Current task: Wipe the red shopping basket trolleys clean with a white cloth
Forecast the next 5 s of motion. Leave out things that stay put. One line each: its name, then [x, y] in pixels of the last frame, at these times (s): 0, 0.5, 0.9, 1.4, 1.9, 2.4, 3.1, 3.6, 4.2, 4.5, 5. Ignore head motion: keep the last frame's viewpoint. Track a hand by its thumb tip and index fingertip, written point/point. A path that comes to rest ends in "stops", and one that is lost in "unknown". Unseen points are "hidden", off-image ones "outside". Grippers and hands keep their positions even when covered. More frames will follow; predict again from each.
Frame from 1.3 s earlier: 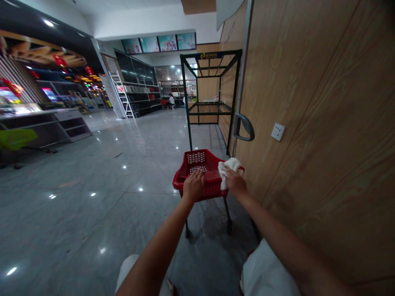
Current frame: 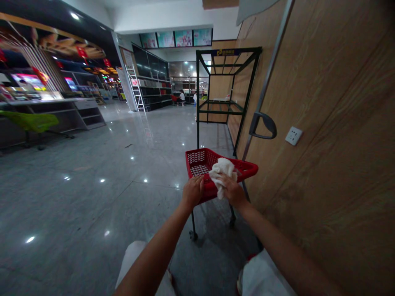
red shopping basket trolley: [211, 173] [206, 178] [209, 185] [210, 200] [214, 213] [219, 216] [223, 218] stops
white cloth: [223, 172] [230, 179] [241, 187] [244, 200] [237, 205] [257, 208] [255, 212] [248, 219] [241, 228] [208, 242] [256, 218]
left hand: [203, 181]/[205, 177] [223, 198]/[219, 182] [212, 196]/[211, 188] [227, 218]/[227, 203] [204, 221]/[203, 207] [187, 238]/[187, 225] [194, 243]/[190, 243] [192, 242]/[188, 243] [195, 246]/[190, 246] [196, 248]/[193, 243] [190, 243]/[191, 234]
right hand: [223, 185]/[215, 179] [228, 196]/[220, 187] [239, 197]/[231, 190] [234, 214]/[226, 203] [227, 214]/[222, 205] [248, 213]/[242, 210] [248, 221]/[241, 218] unknown

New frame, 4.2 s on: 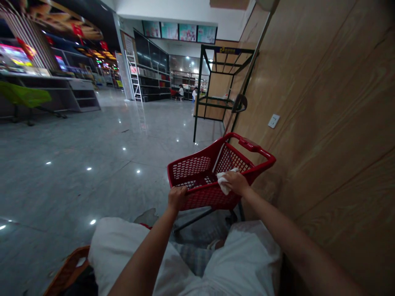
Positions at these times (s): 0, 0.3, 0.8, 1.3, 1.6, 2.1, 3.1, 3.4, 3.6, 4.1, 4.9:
white cloth: [225, 180] [200, 187] [237, 173] [214, 180] [230, 174] [231, 176] [215, 179] [209, 182] [225, 179] [219, 180] [231, 177]
left hand: [190, 192]/[185, 194] [190, 193]/[188, 191] [186, 190]/[187, 185] [184, 190]/[183, 188] [184, 190]/[183, 188] [184, 191]/[182, 189] [190, 192]/[185, 188] [186, 193]/[183, 189] [187, 191]/[184, 188] [182, 192]/[182, 189] [178, 191]/[178, 188]
right hand: [222, 183]/[221, 178] [196, 191]/[196, 185] [232, 178]/[230, 174] [215, 182]/[211, 179] [225, 180]/[222, 176] [227, 180]/[224, 177] [208, 186]/[207, 180] [206, 185]/[205, 181] [221, 181]/[220, 177] [217, 182]/[214, 178] [228, 181]/[223, 177]

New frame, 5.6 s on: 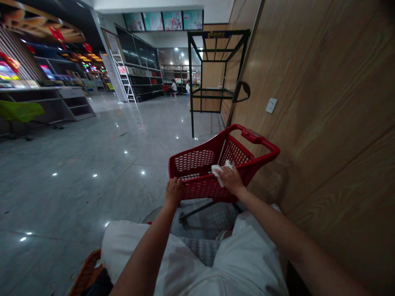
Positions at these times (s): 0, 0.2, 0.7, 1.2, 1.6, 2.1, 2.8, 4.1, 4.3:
white cloth: [220, 171] [245, 163] [211, 175] [214, 174] [218, 173] [188, 178] [192, 179] [219, 172] [194, 177]
right hand: [221, 175]/[215, 171] [242, 168]/[238, 163] [209, 177]/[208, 174] unknown

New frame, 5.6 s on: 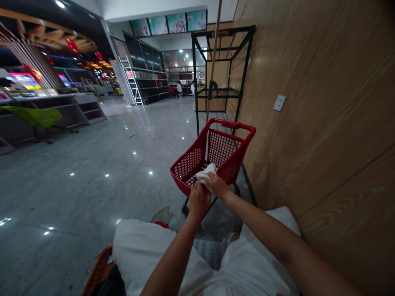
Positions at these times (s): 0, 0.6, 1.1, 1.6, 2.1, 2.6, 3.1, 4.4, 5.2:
red shopping basket trolley: [213, 160] [208, 160] [206, 159] [203, 160] [202, 160] [202, 160] [203, 154] [202, 142] [203, 142]
white cloth: [206, 174] [217, 177] [225, 175] [227, 175] [226, 177] [214, 180] [210, 172] [208, 159] [210, 159]
left hand: [207, 192]/[205, 183] [200, 191]/[194, 174] [205, 197]/[198, 174] [205, 197]/[201, 177] [203, 197]/[202, 181] [200, 198]/[202, 183] [199, 186]/[203, 176] [196, 174]/[199, 161] [195, 174]/[199, 161]
right hand: [207, 182]/[201, 178] [218, 191]/[209, 185] [222, 186]/[215, 179] [227, 184]/[220, 178] [228, 185]/[220, 180] [216, 190]/[209, 184] [212, 179]/[206, 175] [206, 163]/[203, 160] [211, 162]/[206, 159]

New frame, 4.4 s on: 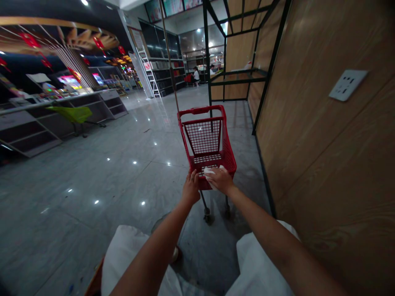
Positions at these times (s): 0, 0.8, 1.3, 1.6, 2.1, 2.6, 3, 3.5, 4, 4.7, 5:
white cloth: [212, 173] [215, 174] [212, 171] [224, 170] [207, 173] [220, 172] [220, 175] [210, 175] [231, 173] [230, 176] [211, 181]
left hand: [196, 191]/[200, 175] [195, 191]/[200, 175] [195, 192]/[197, 174] [191, 189]/[196, 175] [191, 190]/[197, 175] [198, 190]/[201, 174] [194, 191]/[200, 177] [201, 192]/[205, 176] [204, 192]/[207, 177] [201, 193]/[205, 178] [198, 194]/[203, 179]
right hand: [209, 179]/[206, 174] [216, 178]/[210, 172] [211, 180]/[205, 174] [226, 178]/[218, 172] [208, 184]/[201, 179] [218, 183]/[211, 177] [222, 183]/[213, 178] [209, 189]/[203, 183] [230, 184]/[224, 176] [230, 184]/[223, 178] [213, 191]/[205, 185]

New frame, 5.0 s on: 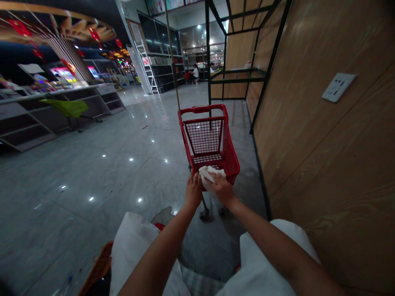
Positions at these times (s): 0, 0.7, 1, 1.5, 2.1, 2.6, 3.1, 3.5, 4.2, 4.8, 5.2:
red shopping basket trolley: [208, 148] [209, 148] [209, 149] [208, 148] [207, 148] [209, 148] [214, 150] [221, 152] [227, 156] [214, 167] [205, 177]
white cloth: [210, 175] [222, 173] [221, 175] [230, 173] [229, 175] [225, 177] [233, 179] [252, 175] [264, 191] [261, 200] [259, 204]
left hand: [198, 188]/[202, 173] [204, 188]/[208, 174] [201, 188]/[206, 175] [202, 187]/[206, 175] [199, 188]/[204, 176] [199, 188]/[206, 177] [220, 196]/[224, 178] [217, 179]/[220, 164] [238, 192]/[244, 173] [200, 177]/[202, 161] [189, 178]/[184, 175]
right hand: [212, 184]/[204, 179] [215, 183]/[216, 171] [213, 184]/[209, 171] [222, 180]/[220, 171] [228, 179]/[224, 171] [224, 181]/[220, 174] [223, 185]/[221, 177] [250, 185]/[247, 174] [246, 182]/[247, 174] [245, 195]/[244, 186] [238, 194]/[234, 187]

